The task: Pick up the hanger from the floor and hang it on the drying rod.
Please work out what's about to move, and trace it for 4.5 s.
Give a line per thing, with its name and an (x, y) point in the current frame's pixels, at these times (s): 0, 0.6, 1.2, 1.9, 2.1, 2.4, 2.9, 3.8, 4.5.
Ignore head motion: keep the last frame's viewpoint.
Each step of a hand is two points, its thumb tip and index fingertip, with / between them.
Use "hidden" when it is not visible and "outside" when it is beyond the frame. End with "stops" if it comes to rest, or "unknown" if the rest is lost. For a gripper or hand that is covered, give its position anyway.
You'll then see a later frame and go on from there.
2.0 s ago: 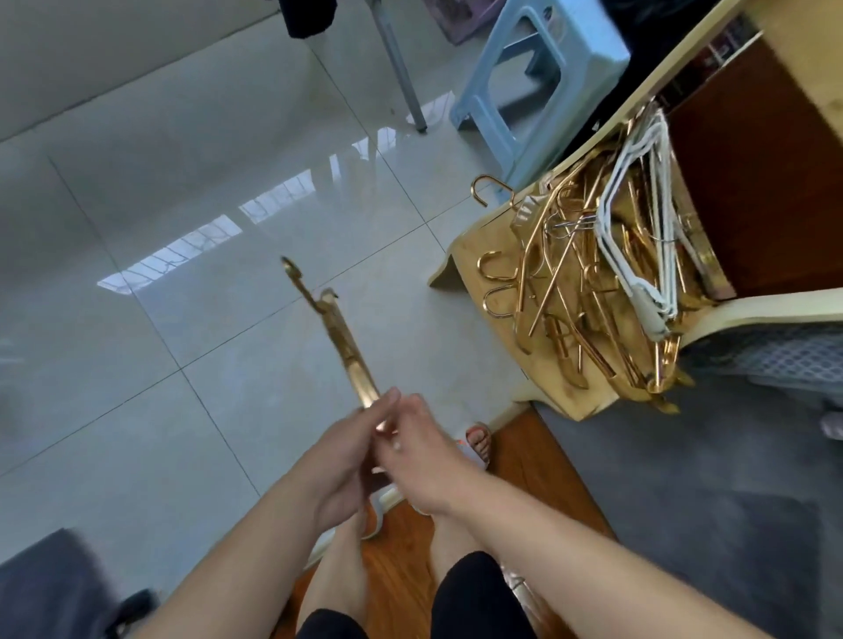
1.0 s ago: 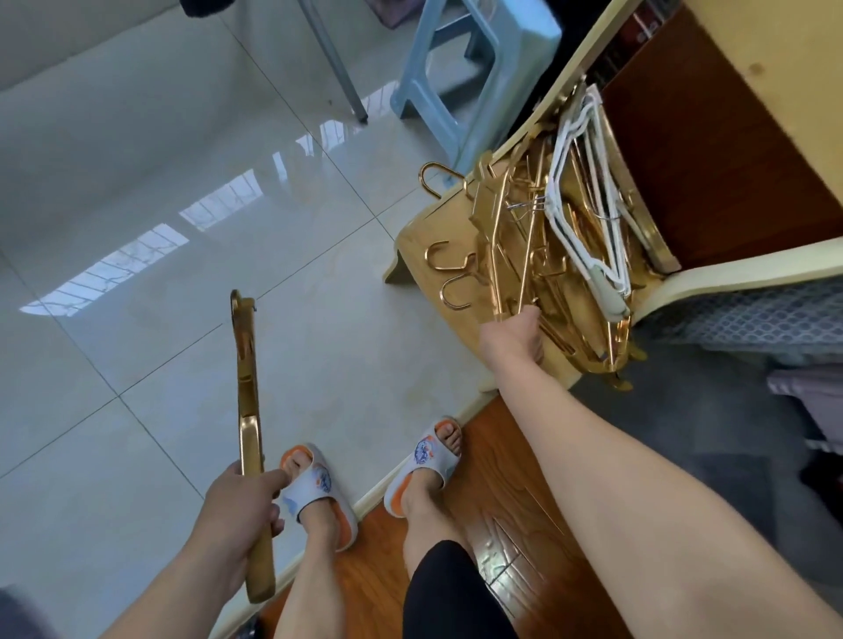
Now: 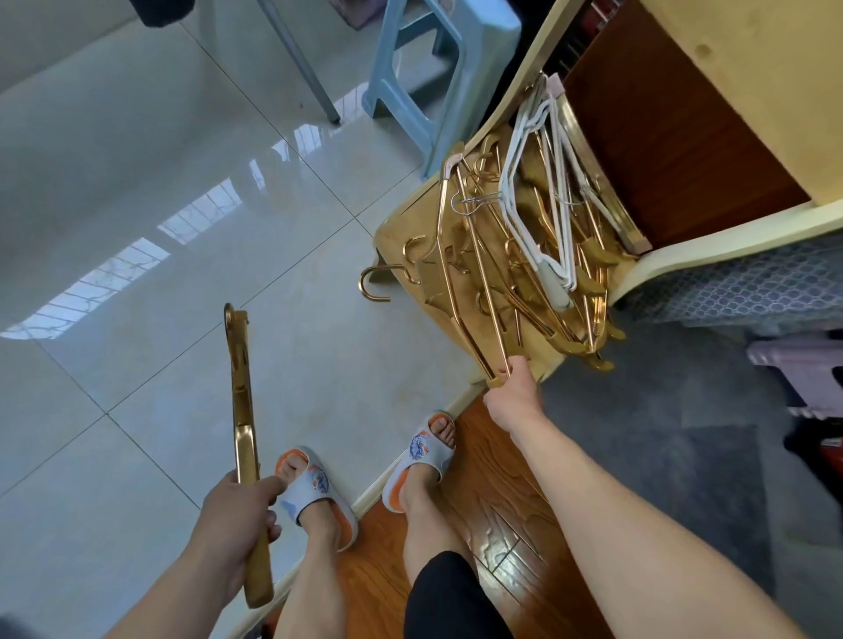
gold hanger: (242, 411) (263, 364) (367, 248) (388, 226) (389, 227) (381, 233) (365, 185) (72, 171) hidden
gold hanger: (457, 270) (460, 270) (490, 265) (520, 226) (515, 228) (509, 234) (522, 233) (339, 530) hidden
white hanger with metal hook: (533, 204) (533, 204) (533, 204) (543, 166) (539, 175) (545, 187) (595, 156) (597, 211) hidden
white hanger with metal hook: (524, 211) (524, 211) (524, 211) (526, 169) (523, 178) (528, 187) (572, 153) (578, 229) hidden
left hand: (283, 482)/(271, 477) (319, 453)/(313, 437) (426, 300)/(427, 292) (448, 287)/(454, 271) (445, 284)/(451, 272) (442, 284)/(446, 274) (436, 281)/(447, 256) (222, 468)/(260, 415) unknown
right hand: (496, 397)/(497, 368) (491, 390)/(504, 367) (518, 375)/(519, 361) (533, 231)/(525, 229) (524, 242)/(517, 236) (533, 261)/(525, 249) (583, 235)/(577, 231) (495, 372)/(484, 372) unknown

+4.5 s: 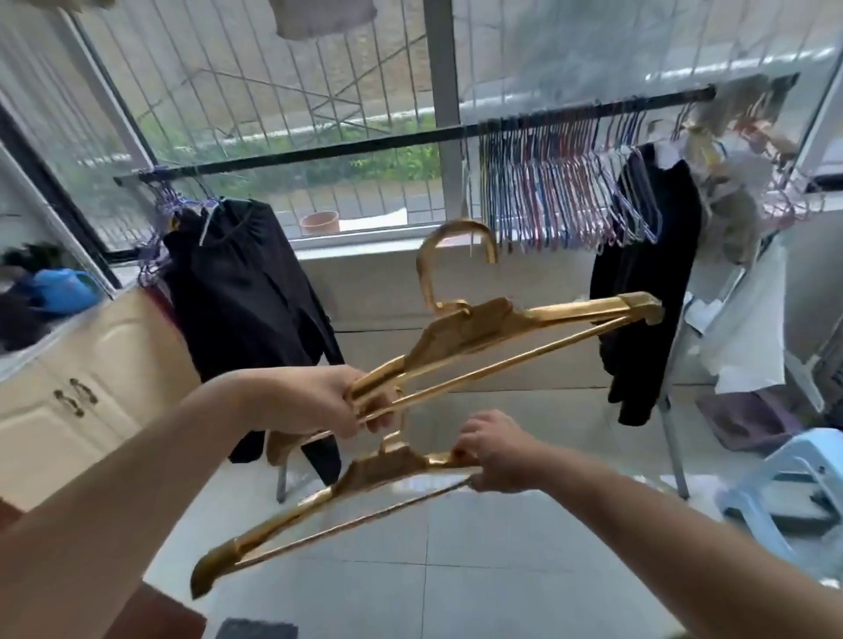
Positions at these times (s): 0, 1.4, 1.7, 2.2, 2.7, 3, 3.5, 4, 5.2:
gold hanger: (474, 345) (329, 278) (342, 229) (374, 216) (424, 209) (452, 205) (464, 213) (437, 215) (459, 208)
gold hanger: (375, 485) (420, 210) (431, 177) (449, 185) (446, 193) (456, 190) (458, 197) (434, 201) (464, 201)
white hanger with metal hook: (469, 204) (469, 204) (469, 204) (469, 204) (469, 204) (469, 204) (469, 204) (460, 194) (470, 165)
left hand: (353, 439)/(381, 433) (342, 279)/(340, 279) (338, 231)/(338, 230) (363, 216)/(363, 215) (412, 198)/(412, 200) (439, 193)/(439, 198) (460, 210)/(462, 222) (435, 218)/(436, 222) (455, 211)/(457, 221)
right hand: (465, 483)/(458, 460) (431, 229)/(433, 240) (422, 192)/(424, 202) (441, 202)/(448, 209) (450, 206)/(475, 195) (465, 202)/(481, 198) (477, 212)/(475, 221) (465, 199)/(474, 203) (491, 179)/(493, 185)

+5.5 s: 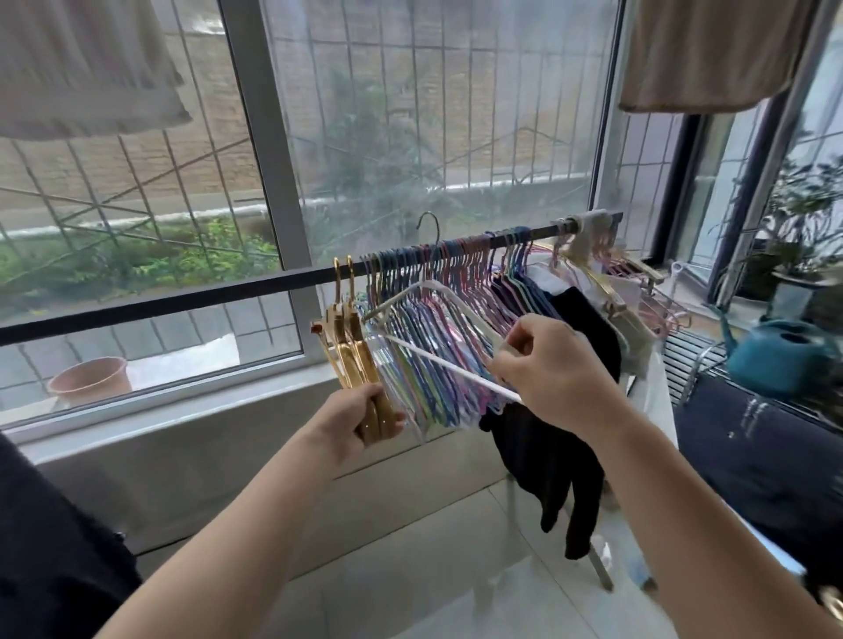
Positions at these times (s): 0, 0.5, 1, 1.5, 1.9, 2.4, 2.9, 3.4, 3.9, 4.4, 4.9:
gold hanger: (345, 358) (361, 355) (373, 357) stops
gold hanger: (364, 356) (382, 352) (392, 353) stops
white hanger with metal hook: (441, 327) (623, 326) (217, 526) outside outside (19, 444) outside outside outside outside outside
left hand: (382, 389)/(385, 401) (423, 384)/(420, 407) (210, 502)/(249, 509) outside outside outside (105, 576)/(109, 588) outside outside outside outside
right hand: (498, 351)/(510, 362) (649, 366)/(663, 375) (289, 530)/(287, 529) (130, 539)/(138, 519) (168, 521)/(159, 521) (198, 539)/(193, 548) (218, 553)/(208, 555) outside outside outside outside

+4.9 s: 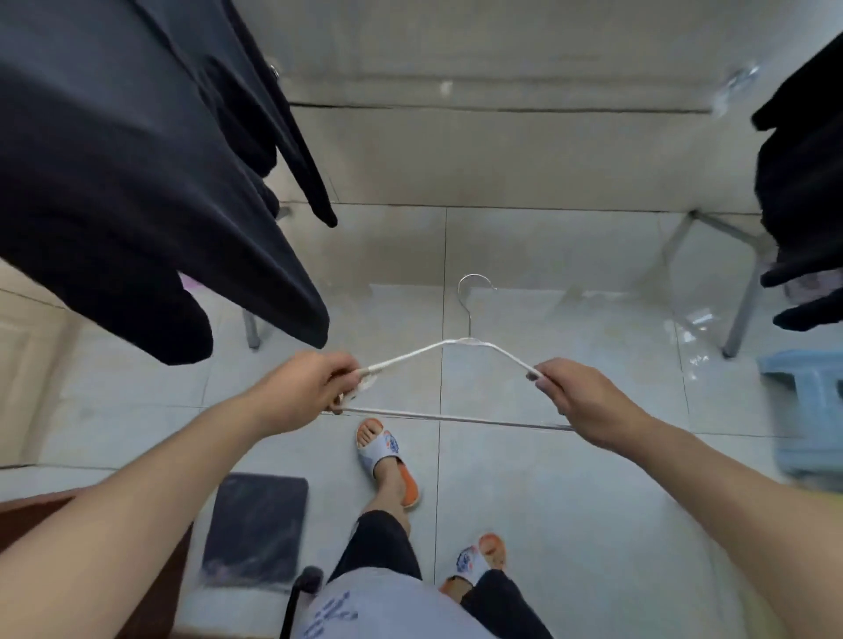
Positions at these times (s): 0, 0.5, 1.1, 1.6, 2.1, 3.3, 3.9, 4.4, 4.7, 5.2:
left hand: (358, 378)/(351, 395) (269, 377)/(293, 392) unknown
right hand: (539, 377)/(534, 385) (736, 439)/(725, 466) outside unknown

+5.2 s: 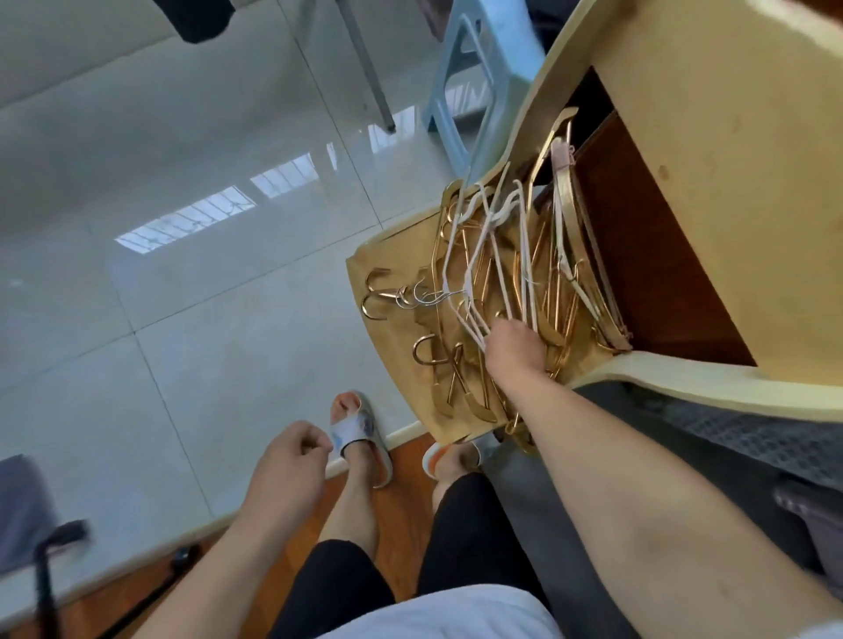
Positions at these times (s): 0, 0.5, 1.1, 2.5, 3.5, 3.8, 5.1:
white hanger with metal hook: (566, 250) (566, 250) (566, 250) (560, 249) (501, 270) (491, 268) (488, 254)
white hanger with metal hook: (498, 277) (505, 285) (511, 288) (481, 295) stops
left hand: (313, 457)/(330, 454) (320, 470)/(333, 461) (321, 464)/(343, 457) (333, 452)/(354, 446) (350, 447)/(366, 444) (355, 447)/(368, 444) (441, 302)/(459, 287)
right hand: (496, 341)/(496, 341) (508, 358)/(509, 365) (522, 369)/(522, 374) (565, 320)/(562, 322) (561, 345)/(552, 324) (547, 340)/(538, 322) (589, 266)/(586, 266)

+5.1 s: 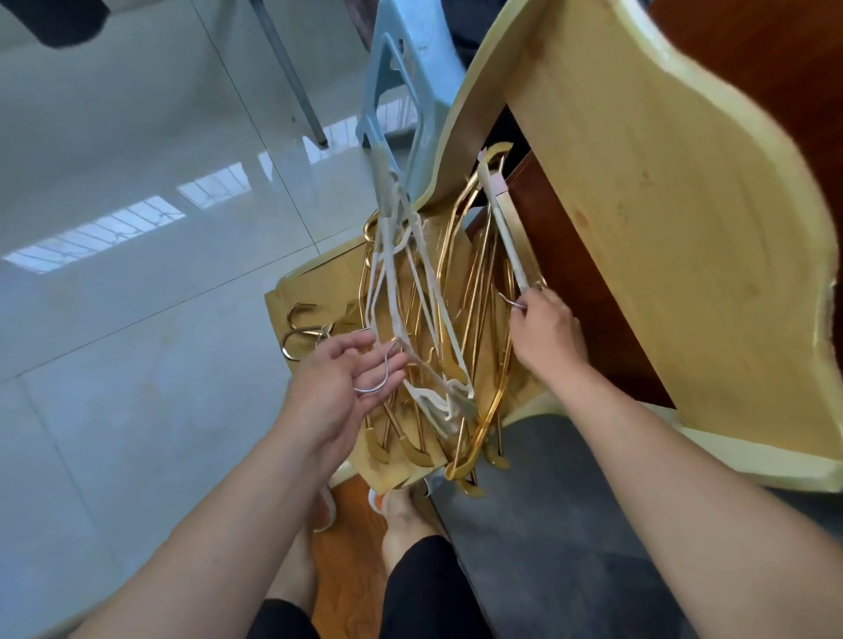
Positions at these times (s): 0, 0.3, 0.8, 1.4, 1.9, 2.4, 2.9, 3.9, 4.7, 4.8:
white hanger with metal hook: (411, 296) (325, 314) (195, 414) (182, 399) (116, 460) (78, 497) outside hidden hidden hidden
white hanger with metal hook: (400, 347) (400, 347) (400, 347) (400, 347) (341, 323) (359, 323) (33, 425) hidden hidden hidden
left hand: (354, 358)/(374, 339) (298, 385)/(327, 367) (76, 436)/(119, 411) (118, 456)/(153, 443) (134, 500)/(167, 509) (103, 542)/(144, 539) outside unknown
right hand: (517, 305)/(515, 303) (484, 342)/(476, 315) (260, 450)/(268, 423) (249, 460)/(240, 492) (383, 394)/(385, 386) (396, 388)/(393, 375) (246, 484)/(253, 518) outside unknown

